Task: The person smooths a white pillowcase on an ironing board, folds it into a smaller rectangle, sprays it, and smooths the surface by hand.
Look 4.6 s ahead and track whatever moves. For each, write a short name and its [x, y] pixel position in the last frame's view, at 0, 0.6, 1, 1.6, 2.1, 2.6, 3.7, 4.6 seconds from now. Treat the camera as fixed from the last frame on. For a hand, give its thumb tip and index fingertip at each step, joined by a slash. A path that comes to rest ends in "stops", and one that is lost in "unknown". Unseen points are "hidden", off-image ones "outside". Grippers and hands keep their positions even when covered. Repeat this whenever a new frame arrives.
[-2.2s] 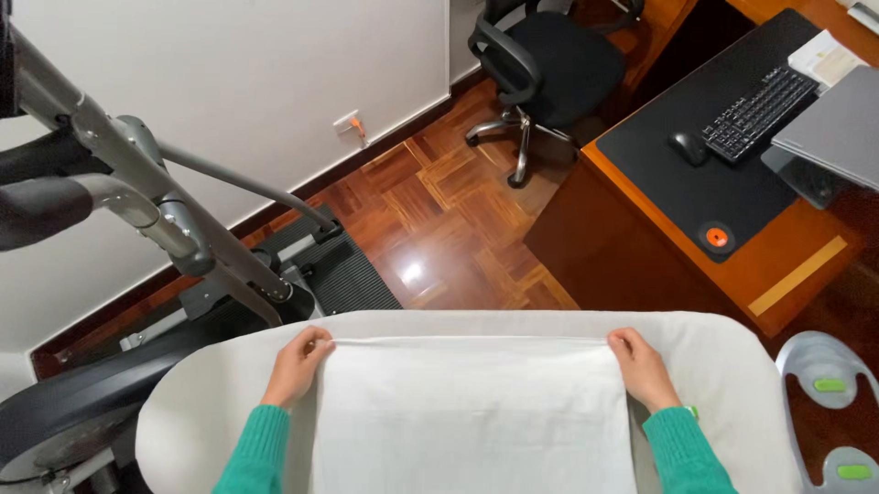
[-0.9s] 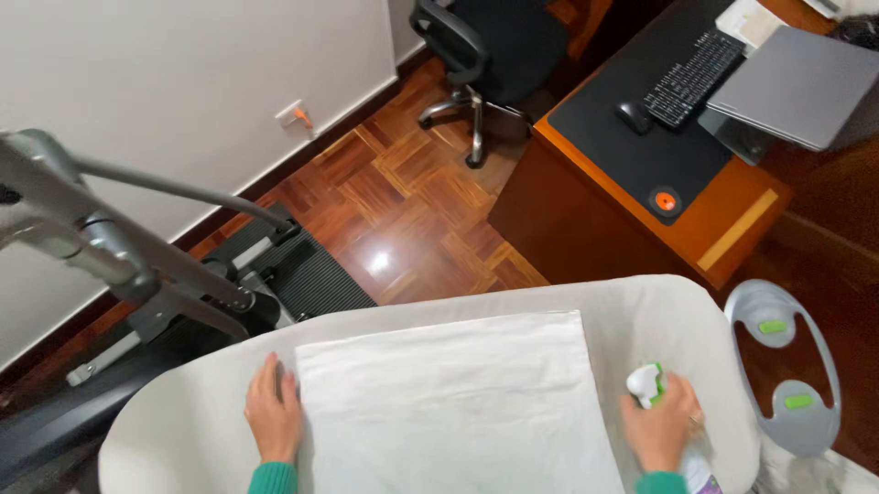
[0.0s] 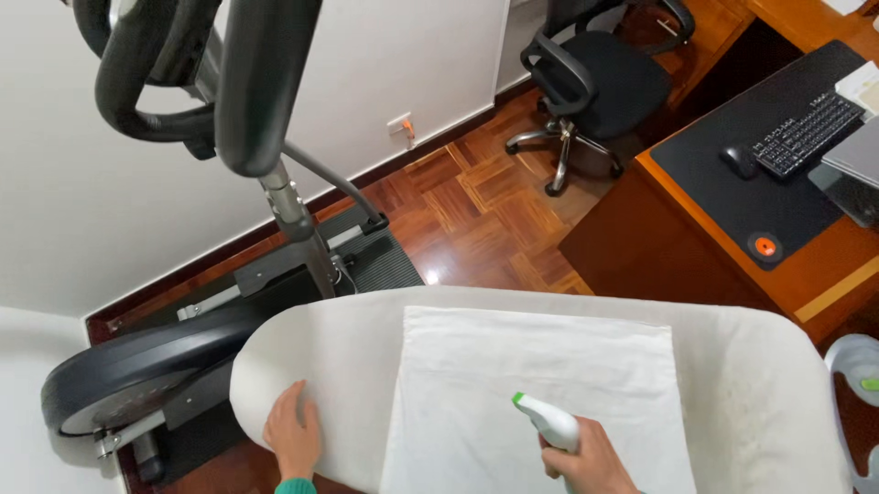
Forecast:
white spray bottle with green trigger: [560, 442] outside outside outside outside [817, 434] [796, 430] [796, 430]
left hand: [309, 403]/[304, 382] [254, 424]/[247, 400] [251, 475]/[242, 448] outside outside outside [503, 329]/[494, 300] [458, 317]/[441, 290]
right hand: [550, 463]/[550, 458] outside outside outside outside/[847, 492] [770, 377]/[804, 378] [509, 325]/[513, 294] [538, 322]/[553, 289]

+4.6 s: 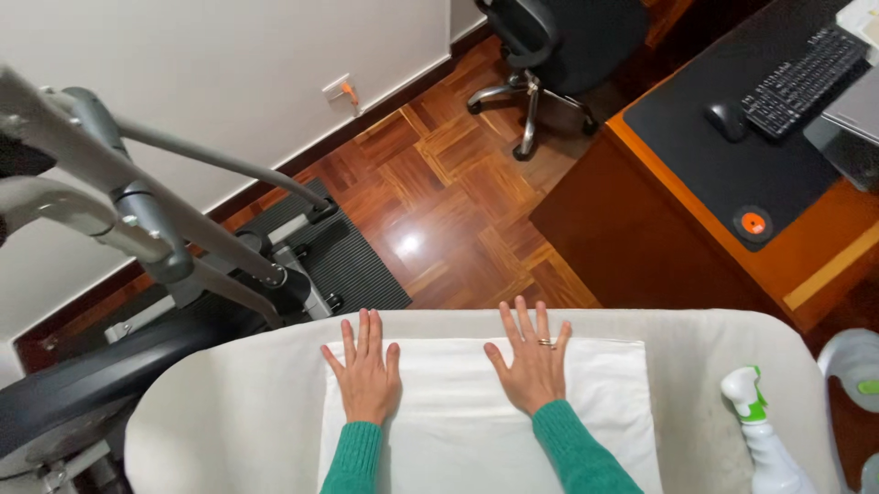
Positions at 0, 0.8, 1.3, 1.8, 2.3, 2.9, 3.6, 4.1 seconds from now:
left hand: [393, 345]/[372, 312] [425, 372]/[424, 347] [430, 370]/[405, 325] [409, 370]/[380, 323] [445, 379]/[424, 344] [537, 450]/[502, 424] [445, 377]/[444, 343] [427, 380]/[412, 332]
right hand: [488, 345]/[504, 303] [565, 349]/[572, 316] [552, 355]/[553, 318] [563, 359]/[575, 317] [535, 390]/[550, 347] [474, 454]/[472, 410] [477, 372]/[480, 335] [563, 355]/[565, 320]

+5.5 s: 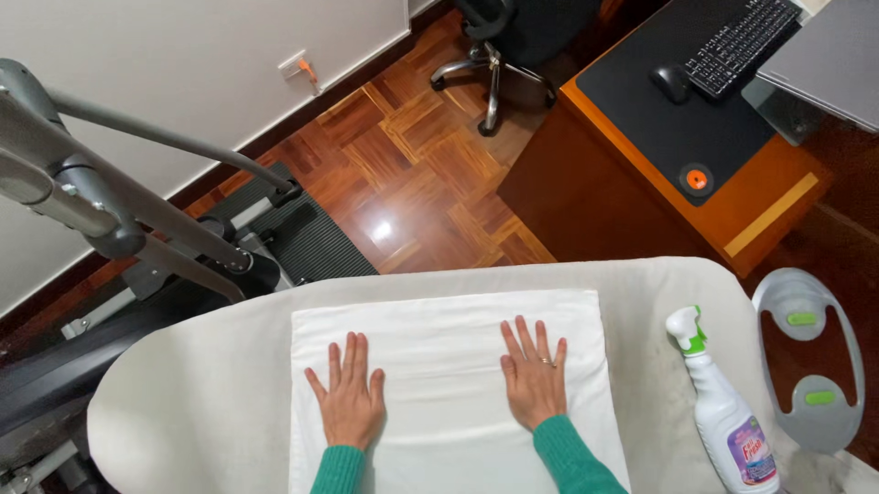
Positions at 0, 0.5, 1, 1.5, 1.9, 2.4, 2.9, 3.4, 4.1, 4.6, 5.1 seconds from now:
left hand: [378, 371]/[360, 337] [286, 391]/[267, 382] [292, 380]/[291, 391] [299, 369]/[286, 391] [288, 374]/[282, 388] [308, 319]/[300, 327] [316, 333]/[301, 329] [422, 396]/[405, 354] [346, 383]/[320, 349] [446, 414]/[442, 379] [377, 410]/[349, 372]
right hand: [506, 356]/[505, 323] [600, 356]/[618, 354] [599, 356]/[603, 364] [598, 351]/[617, 358] [608, 356]/[619, 362] [585, 306]/[599, 307] [568, 308]/[590, 304] [451, 390]/[445, 356] [549, 363]/[560, 329] [455, 410]/[451, 371] [526, 387]/[541, 348]

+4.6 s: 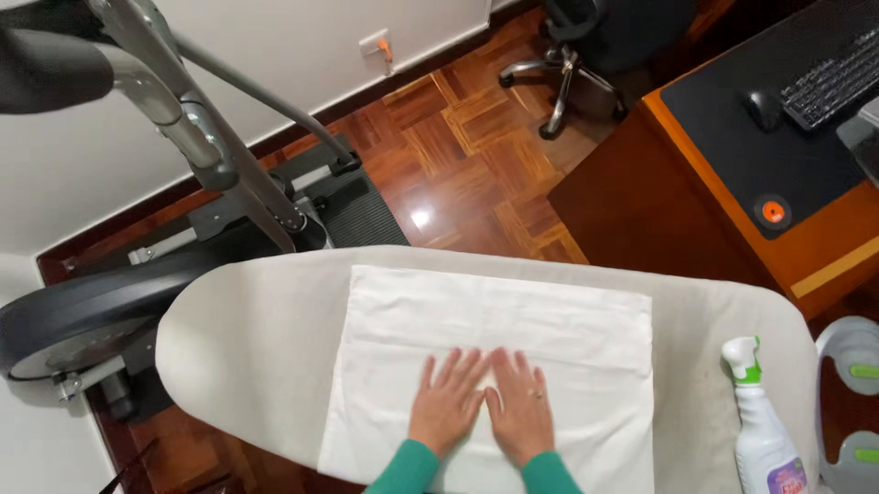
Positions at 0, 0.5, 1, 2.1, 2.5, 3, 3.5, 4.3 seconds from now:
white pillowcase: [492, 381] [492, 381] [493, 385] [499, 345] stops
left hand: [481, 393]/[483, 360] [415, 378]/[396, 336] [360, 313]/[351, 319] [362, 257]/[356, 267] [371, 237]/[353, 252] [362, 241]/[352, 242] [465, 312]/[448, 270] [371, 244]/[364, 255]
right hand: [489, 392]/[492, 355] [562, 385]/[583, 350] [638, 329]/[646, 334] [645, 282]/[645, 294] [649, 269]/[656, 284] [642, 270]/[648, 277] [486, 323]/[499, 285] [643, 273]/[655, 286]

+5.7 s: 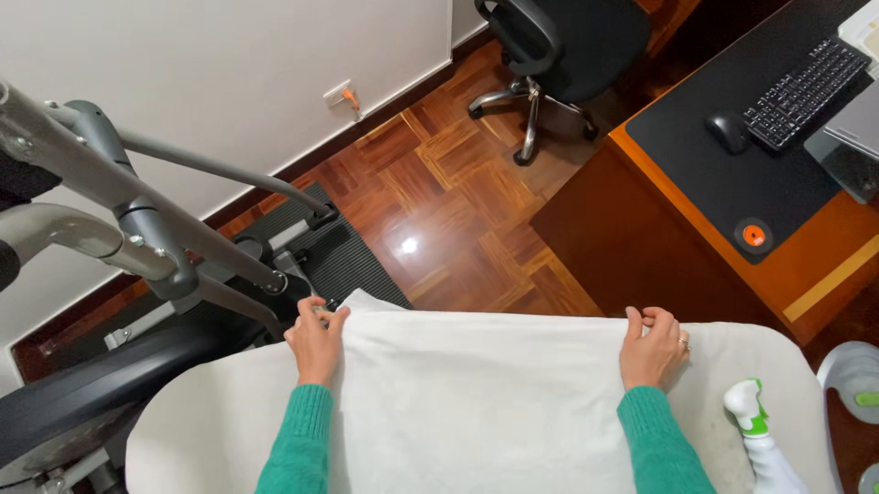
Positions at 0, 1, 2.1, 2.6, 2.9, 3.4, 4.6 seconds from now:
left hand: [348, 310]/[325, 307] [340, 320]/[322, 322] [435, 385]/[409, 340] [347, 360]/[314, 335] [452, 374]/[448, 340] [438, 376]/[419, 334] [431, 377]/[409, 333]
right hand: [630, 312]/[647, 317] [629, 324]/[635, 335] [547, 379]/[572, 338] [593, 363]/[625, 339] [468, 375]/[470, 341] [528, 367]/[541, 329] [522, 370]/[541, 332]

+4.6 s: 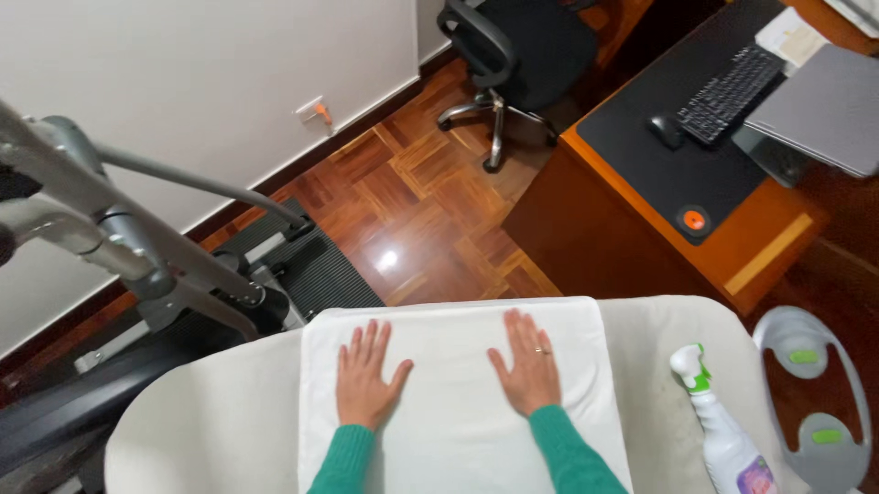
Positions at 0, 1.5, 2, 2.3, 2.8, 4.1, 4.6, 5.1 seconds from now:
white pillowcase: [460, 398] [456, 376] [456, 397] [456, 397] [456, 397] [456, 397] [463, 415] [458, 427]
white spray bottle with green trigger: [722, 435] [722, 435] [722, 435] [722, 435] [722, 435] [707, 411] [587, 455] outside
left hand: [408, 362]/[386, 323] [337, 315]/[325, 305] [423, 381]/[397, 343] [375, 376]/[344, 340] [298, 375]/[262, 354] [259, 413]/[233, 396] [303, 486]/[301, 489] outside
right hand: [493, 350]/[508, 313] [552, 299]/[557, 288] [453, 375]/[452, 339] [501, 361]/[511, 323] [571, 350]/[593, 323] [673, 383]/[705, 353] [575, 453]/[545, 426] outside

